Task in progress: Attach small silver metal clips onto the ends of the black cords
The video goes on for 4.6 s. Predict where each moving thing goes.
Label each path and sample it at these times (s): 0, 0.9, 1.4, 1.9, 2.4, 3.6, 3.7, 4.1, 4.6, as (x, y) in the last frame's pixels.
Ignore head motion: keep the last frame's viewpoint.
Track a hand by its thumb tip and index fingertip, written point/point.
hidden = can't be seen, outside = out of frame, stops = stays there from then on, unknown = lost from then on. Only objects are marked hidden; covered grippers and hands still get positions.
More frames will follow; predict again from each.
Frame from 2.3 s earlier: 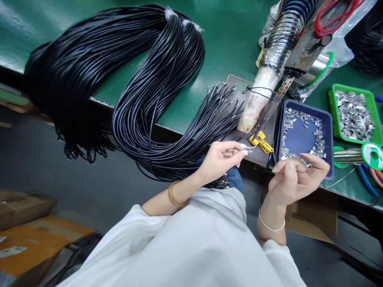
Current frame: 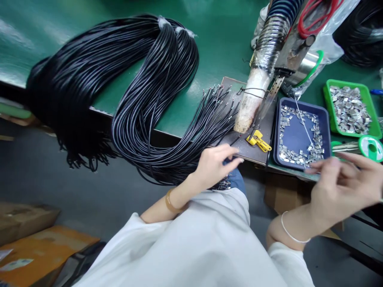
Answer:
black cord: (230, 158) (234, 148) (239, 154) (238, 154) (239, 156) (236, 147) (237, 147) (237, 146) (237, 143)
small silver metal clip: hidden (303, 147) (251, 151) (250, 151) (250, 154) (247, 150) (248, 148) (249, 147) (249, 144)
left hand: (240, 162)/(241, 155) (244, 150)/(245, 154) (251, 157)/(248, 157) (250, 157)/(247, 156) (250, 157)/(247, 162) (248, 150)/(244, 154) (249, 149)/(245, 153) (249, 147)/(247, 149) (248, 144)/(246, 146)
right hand: (312, 155)/(323, 154) (304, 146)/(307, 148) (253, 154)/(253, 152) (252, 154)/(252, 152) (252, 156)/(251, 157) (257, 157)/(259, 156) (255, 156)/(258, 156) (250, 156)/(251, 156) (251, 153)/(252, 153)

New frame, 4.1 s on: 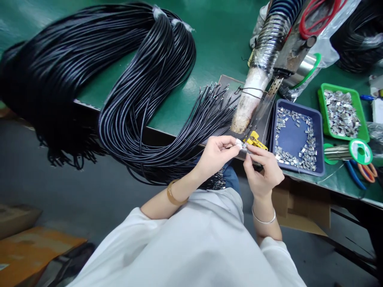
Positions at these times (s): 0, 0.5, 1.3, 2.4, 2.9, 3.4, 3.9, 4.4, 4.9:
black cord: (233, 146) (233, 143) (233, 142) (233, 144) (234, 143) (234, 144) (233, 147) (234, 155) (238, 156)
small silver metal clip: (245, 147) (245, 145) (244, 144) (245, 144) (246, 144) (245, 144) (245, 148) (242, 155) (242, 155)
left hand: (246, 148)/(243, 150) (244, 145)/(242, 147) (242, 145)/(242, 146) (244, 147)/(241, 147) (244, 146)/(240, 147) (245, 147)/(243, 147) (244, 151)/(241, 152) (239, 156)/(244, 155) (238, 158)/(244, 155)
right hand: (246, 156)/(246, 157) (247, 153)/(248, 154) (246, 152)/(249, 154) (248, 151)/(249, 150) (248, 151)/(249, 151) (248, 149)/(247, 148) (249, 154)/(252, 155) (244, 158)/(244, 156) (244, 157)/(244, 154)

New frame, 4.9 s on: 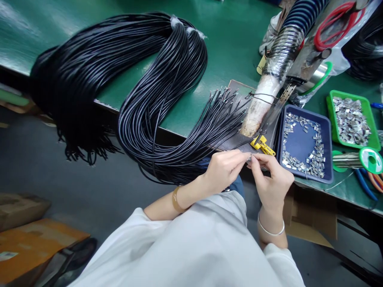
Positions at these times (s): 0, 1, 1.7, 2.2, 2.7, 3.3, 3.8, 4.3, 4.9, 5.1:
black cord: (247, 159) (243, 151) (244, 147) (242, 151) (232, 156) (236, 151) (241, 153) (244, 156) stops
thin silver solder wire: hidden hidden hidden hidden (306, 135) (307, 129) (297, 136) (296, 142) (290, 146) (290, 145)
small silver metal clip: (250, 159) (255, 151) (255, 147) (255, 151) hidden hidden hidden hidden hidden hidden
left hand: (247, 161)/(253, 159) (255, 154)/(253, 156) (254, 148)/(252, 151) (253, 152)/(250, 156) (244, 159)/(243, 152) (245, 151)/(242, 148) (254, 156)/(249, 155) (256, 160)/(252, 160) (252, 161)/(251, 161) (252, 160)/(252, 161)
right hand: (253, 160)/(252, 158) (260, 158)/(262, 158) (256, 152)/(257, 151) (260, 159)/(262, 159) (309, 163)/(317, 164) (311, 154)/(318, 157) (311, 158)/(320, 165) (315, 167)/(314, 169) (259, 159)/(258, 157) (258, 160)/(258, 157)

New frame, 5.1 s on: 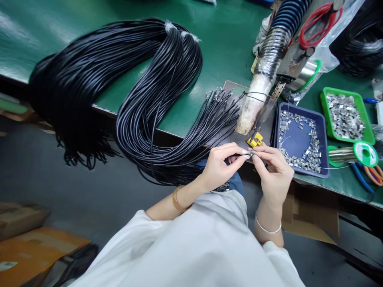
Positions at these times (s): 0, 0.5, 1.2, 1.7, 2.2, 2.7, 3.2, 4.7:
black cord: (241, 155) (244, 155) (236, 154) (237, 156) (237, 151) (237, 149) (239, 143) (237, 146)
left hand: (248, 157)/(248, 158) (246, 158)/(249, 160) (249, 159)/(244, 159) (247, 159)/(243, 159) (248, 154)/(245, 154) (250, 153)/(248, 151) (249, 145)/(248, 146) (252, 149)/(245, 151)

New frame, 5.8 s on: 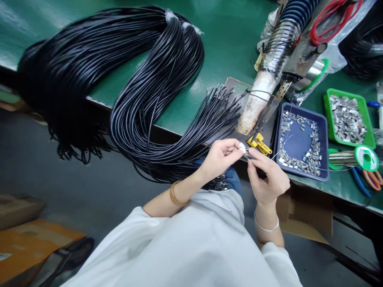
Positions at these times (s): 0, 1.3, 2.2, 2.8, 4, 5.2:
left hand: (252, 153)/(244, 155) (247, 148)/(245, 150) stops
right hand: (249, 162)/(248, 161) (251, 154)/(253, 153) (252, 153)/(253, 153) (251, 154)/(253, 155) (251, 152)/(253, 150) (251, 152)/(253, 152)

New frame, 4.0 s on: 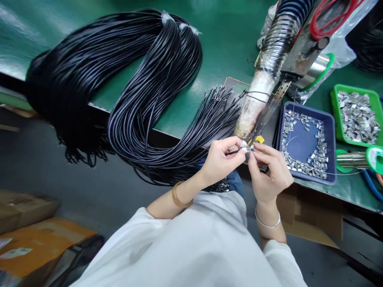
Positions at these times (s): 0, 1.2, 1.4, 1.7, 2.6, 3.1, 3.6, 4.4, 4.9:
black cord: (237, 148) (236, 149) (236, 149) (237, 149) (237, 149) (236, 155) (235, 161) (236, 149) (235, 149)
thin silver solder wire: (287, 143) (288, 143) (287, 143) (287, 143) (288, 142) (292, 147) (276, 142) (279, 141) (280, 149)
left hand: (247, 151)/(243, 154) (245, 152)/(245, 154) (245, 152)/(244, 153) (247, 152)/(244, 154) (247, 152)/(245, 154) (247, 159)/(244, 162) (247, 166)/(243, 166) (247, 151)/(246, 153) (246, 151)/(246, 152)
right hand: (250, 155)/(252, 154) (250, 155)/(251, 155) (250, 156)/(252, 157) (251, 154)/(252, 155) (250, 155)/(252, 156) (272, 163)/(274, 160) (247, 165)/(248, 167) (252, 158)/(255, 160) (249, 160)/(251, 163)

